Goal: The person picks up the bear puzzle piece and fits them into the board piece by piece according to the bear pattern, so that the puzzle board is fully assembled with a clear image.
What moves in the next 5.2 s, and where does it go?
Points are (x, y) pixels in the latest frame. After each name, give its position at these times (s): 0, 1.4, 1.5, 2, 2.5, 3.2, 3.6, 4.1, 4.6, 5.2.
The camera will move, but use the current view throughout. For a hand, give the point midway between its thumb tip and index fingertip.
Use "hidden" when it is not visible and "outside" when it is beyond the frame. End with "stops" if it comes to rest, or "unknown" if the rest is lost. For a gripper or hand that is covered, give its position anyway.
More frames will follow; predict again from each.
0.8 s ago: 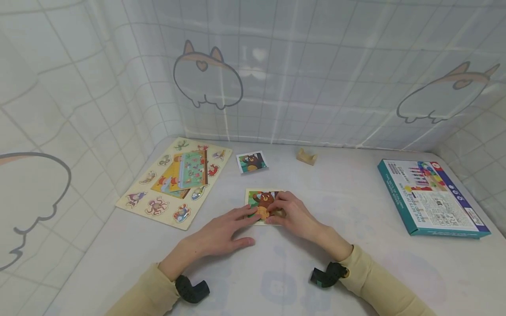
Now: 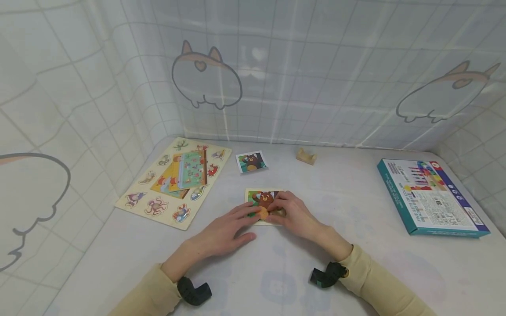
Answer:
green and brown jigsaw piece: hidden (328, 243) (328, 243) (328, 243) (328, 243) (328, 243) (326, 237) (325, 232) (325, 223) (324, 218)
right hand: (260, 217) (269, 209) (269, 209) (272, 211) (301, 219) (322, 238) (321, 240) (320, 236) (320, 226) (321, 224)

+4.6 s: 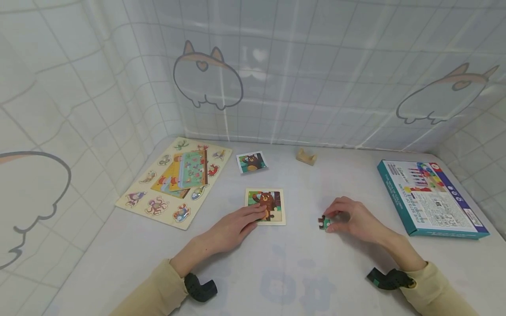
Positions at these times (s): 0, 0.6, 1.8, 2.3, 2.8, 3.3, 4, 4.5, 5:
green and brown jigsaw piece: (325, 223) (324, 218) (305, 216) (282, 213) (278, 214) stops
right hand: (320, 226) (321, 224) (302, 221) (280, 218) (273, 217) stops

